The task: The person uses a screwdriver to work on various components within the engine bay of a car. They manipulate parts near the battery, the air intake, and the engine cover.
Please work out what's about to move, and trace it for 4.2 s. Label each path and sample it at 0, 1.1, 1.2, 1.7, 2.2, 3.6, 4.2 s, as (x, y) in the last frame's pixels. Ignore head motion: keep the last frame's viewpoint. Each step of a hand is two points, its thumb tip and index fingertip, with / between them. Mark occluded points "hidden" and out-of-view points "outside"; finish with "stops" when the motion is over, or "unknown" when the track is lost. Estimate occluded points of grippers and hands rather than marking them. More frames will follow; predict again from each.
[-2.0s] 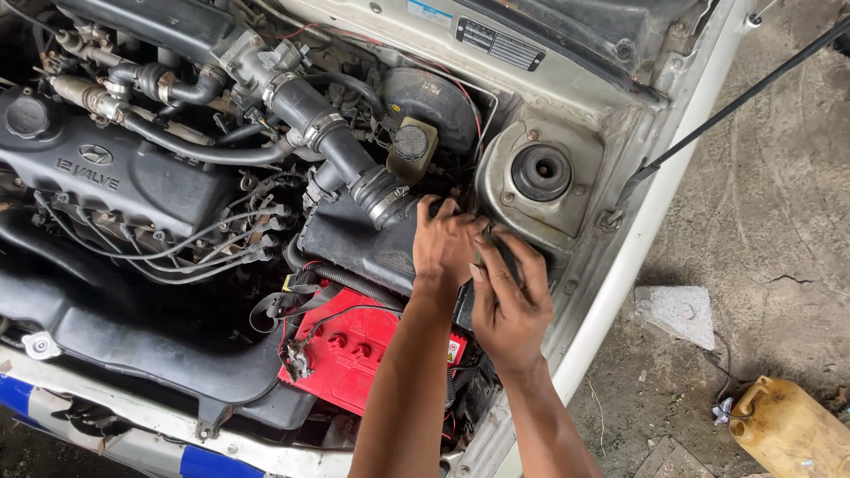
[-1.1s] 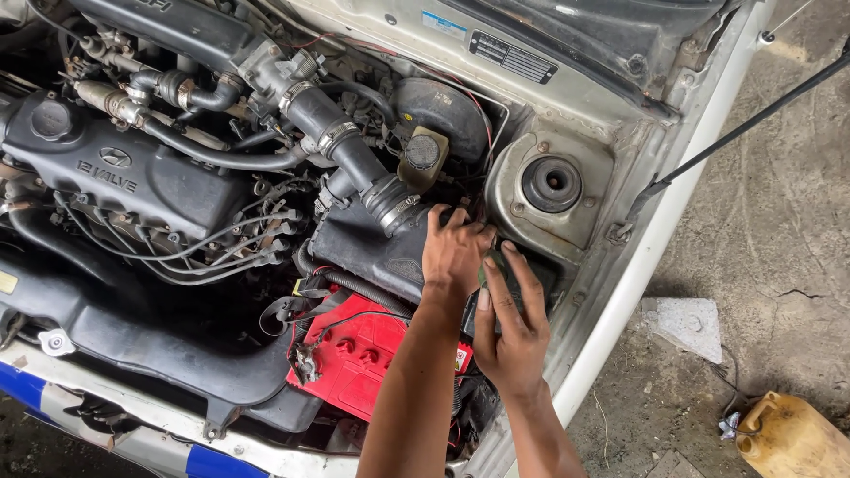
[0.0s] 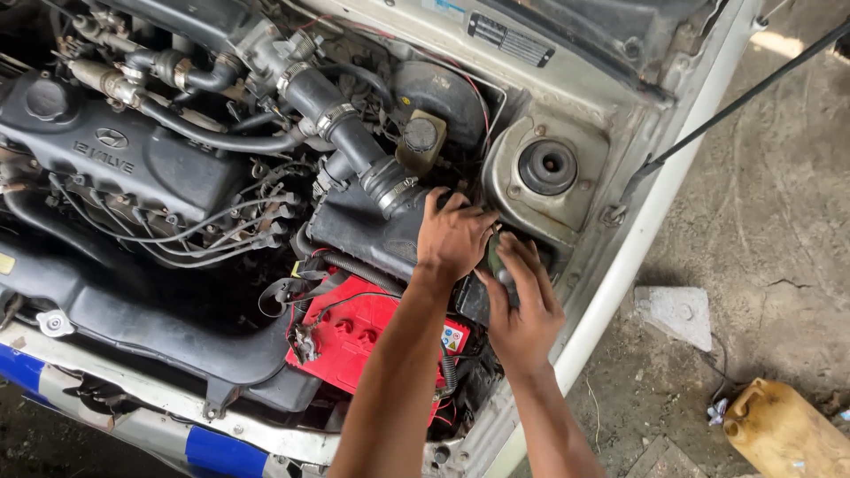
green-handled screwdriver: (495, 252) (289, 190) (295, 185) (324, 162) (293, 188) hidden hidden
left hand: (487, 230)/(494, 222) (405, 197)/(392, 166) (390, 178)/(371, 155) (385, 183)/(376, 157) (397, 209)/(399, 182) (413, 220)/(407, 189) (421, 224)/(414, 191)
right hand: (483, 268)/(499, 245) (296, 183)/(272, 145) (288, 190)/(258, 158) (304, 175)/(279, 147) (285, 188)/(272, 162) (256, 223)/(232, 206) (269, 220)/(248, 212)

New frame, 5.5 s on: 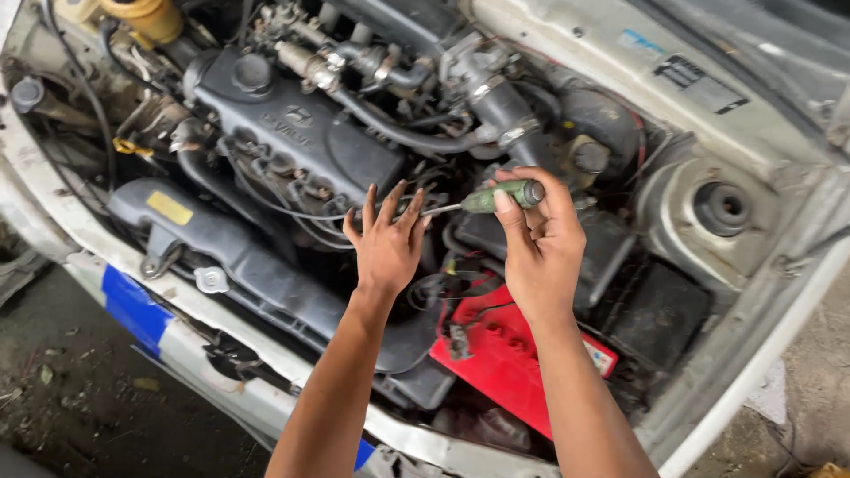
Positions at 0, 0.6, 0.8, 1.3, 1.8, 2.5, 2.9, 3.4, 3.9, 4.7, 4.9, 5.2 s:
green-handled screwdriver: (481, 202) (348, 183) (344, 182) hidden hidden (351, 180) (327, 179) (326, 178) (325, 177) (333, 171) (341, 165) (356, 190)
left hand: (426, 219)/(422, 193) (375, 204)/(387, 175) (371, 202)/(387, 176) (370, 200)/(385, 179) (375, 204)/(384, 184) (364, 198)/(377, 171) (368, 198)/(373, 159) (368, 201)/(380, 177) (367, 198)/(381, 177) (366, 198)/(381, 178) (366, 198)/(380, 176) (370, 217)/(377, 173)
right hand: (503, 195)/(513, 174) (349, 186)/(357, 168) (348, 183)/(357, 168) (345, 149)/(376, 142) (332, 150)/(370, 159) (343, 182)/(385, 194) (329, 181)/(357, 184) (318, 169)/(342, 166) (333, 155)/(366, 170) (336, 151)/(373, 162) (325, 160)/(353, 161) (353, 179)/(378, 188)

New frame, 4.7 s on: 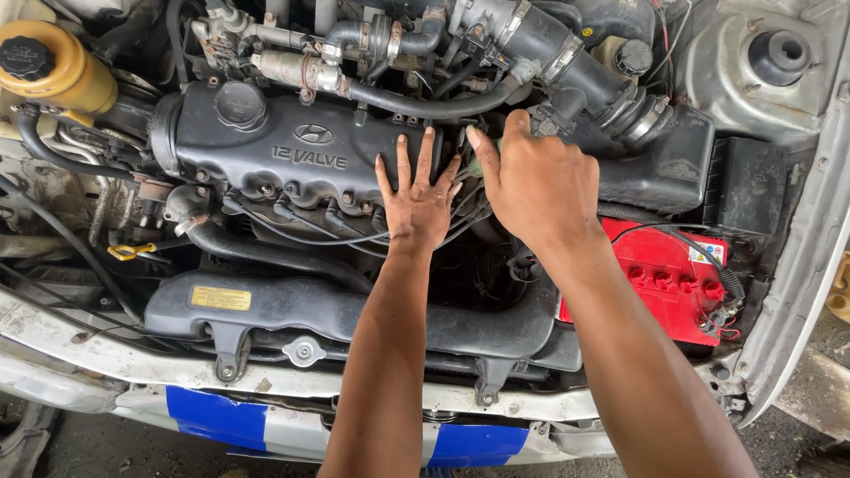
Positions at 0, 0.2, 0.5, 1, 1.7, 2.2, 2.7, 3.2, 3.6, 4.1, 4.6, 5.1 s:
green-handled screwdriver: (475, 167) (490, 155) (506, 178) (495, 187) (481, 183) (471, 180) hidden hidden hidden hidden hidden hidden
left hand: (458, 187)/(458, 159) (460, 187)/(458, 158) (473, 205)/(459, 156) (472, 204)/(463, 155) (459, 198)/(460, 168) (457, 198)/(465, 169) (462, 200)/(467, 169) (463, 199)/(466, 171) (459, 199)/(465, 170) (461, 199)/(466, 167) (461, 199)/(468, 167) (451, 197)/(462, 166)
right hand: (482, 141)/(516, 138) (473, 157)/(500, 146) (502, 166)/(530, 165) (485, 184)/(511, 177) (459, 167)/(484, 156) (472, 144)/(506, 151) (467, 157)/(496, 151) (473, 162)/(490, 159) (475, 170)/(489, 157) (485, 177)/(502, 162) (484, 159)/(505, 153) (464, 146)/(498, 145)

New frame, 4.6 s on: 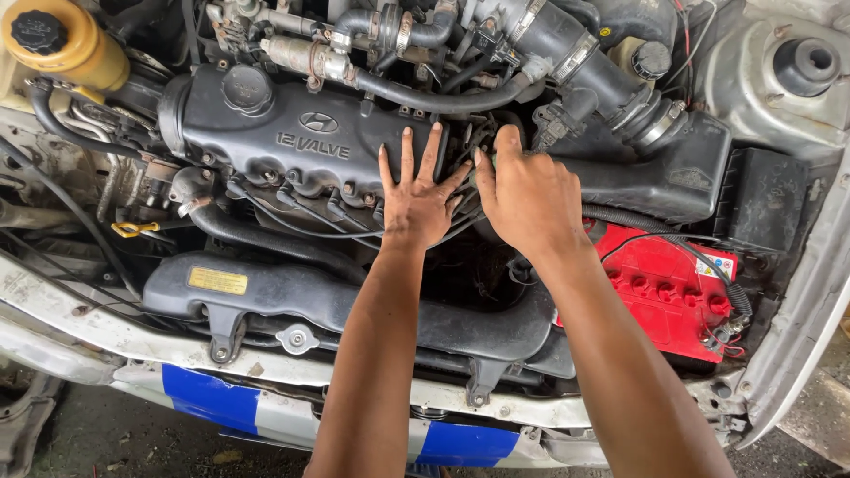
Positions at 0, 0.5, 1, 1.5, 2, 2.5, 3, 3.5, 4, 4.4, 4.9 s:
green-handled screwdriver: hidden hidden (450, 213) (399, 204) (395, 199) (391, 194) (388, 188) (390, 192) (397, 194) (387, 192) hidden
left hand: (461, 197)/(470, 165) (451, 195)/(464, 164) (386, 236)/(404, 173) (408, 223)/(419, 192) (415, 215)/(431, 165) (414, 204)/(430, 180) stops
right hand: (481, 157)/(504, 152) (462, 143)/(497, 144) (466, 203)/(484, 208) (402, 201)/(431, 205) (413, 170)/(443, 174) (396, 181)/(429, 174) (387, 164)/(434, 173) (391, 169)/(442, 185) (403, 175)/(446, 187) (388, 166)/(436, 178) (387, 167)/(425, 170)

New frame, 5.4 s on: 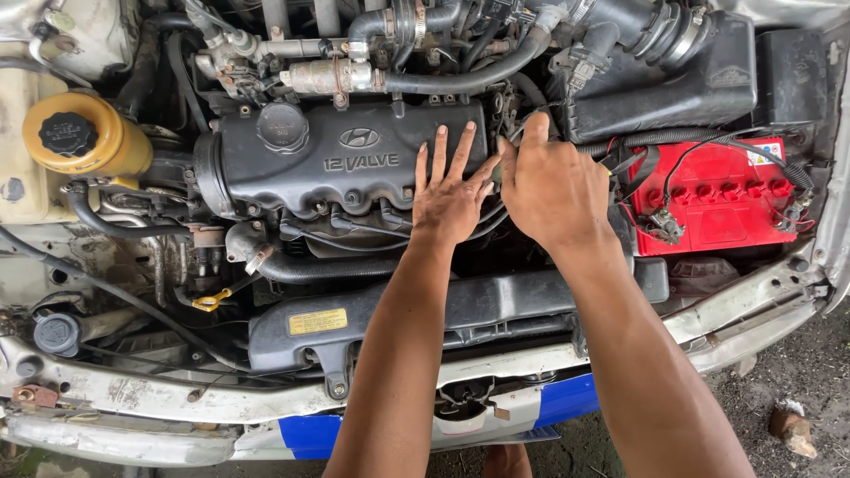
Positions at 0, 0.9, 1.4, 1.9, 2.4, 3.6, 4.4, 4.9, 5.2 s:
green-handled screwdriver: hidden hidden hidden (524, 170) (445, 182) (400, 177) (402, 171) (413, 157) (404, 181)
left hand: (489, 184)/(498, 155) (495, 183)/(495, 157) (500, 182)/(505, 147) (496, 183)/(507, 144) (428, 198)/(416, 149) (412, 191)/(399, 149) stops
right hand: (502, 145)/(537, 142) (512, 151)/(548, 154) (525, 147)/(560, 144) (533, 149)/(562, 150) (448, 165)/(484, 164) (395, 143)/(449, 137) (392, 140)/(450, 124) (419, 151)/(449, 118) (396, 160)/(457, 135)

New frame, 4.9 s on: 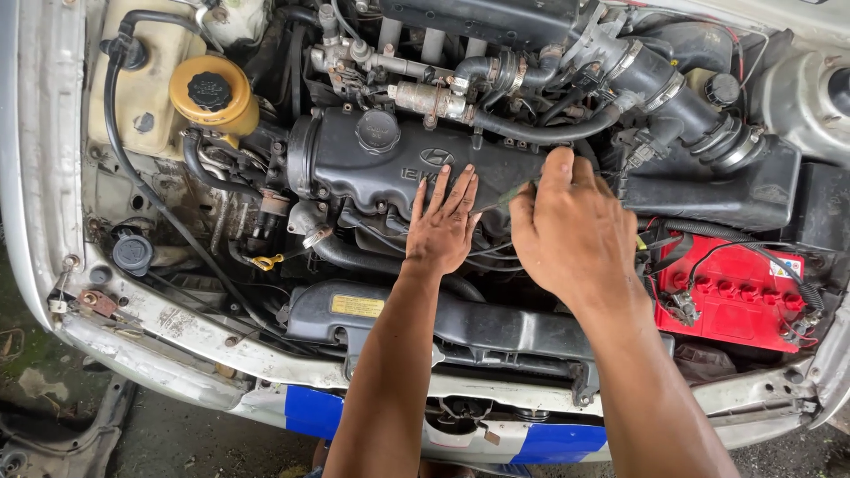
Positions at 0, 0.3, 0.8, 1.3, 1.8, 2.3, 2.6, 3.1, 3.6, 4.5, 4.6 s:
green-handled screwdriver: (513, 197) (500, 213) (500, 212) (505, 215) (510, 209) (518, 209) (515, 208) (469, 205) (277, 197) (250, 194) (243, 191)
left hand: (477, 216)/(475, 177) (477, 214)/(478, 177) (478, 215)/(478, 176) (479, 215)/(477, 176) (480, 214)/(479, 174) (479, 214)/(478, 174) (477, 213)/(477, 173) (461, 208)/(458, 168) (303, 209)/(272, 157) (293, 206)/(280, 162) (290, 205)/(279, 161)
right hand: (523, 194)/(550, 174) (502, 196)/(553, 189) (507, 193)/(555, 177) (509, 196)/(550, 190) (516, 185)/(554, 179) (532, 201)/(549, 181) (532, 185)/(561, 178) (476, 193)/(502, 187) (283, 198)/(306, 190) (250, 199)/(277, 193) (243, 198)/(272, 189)

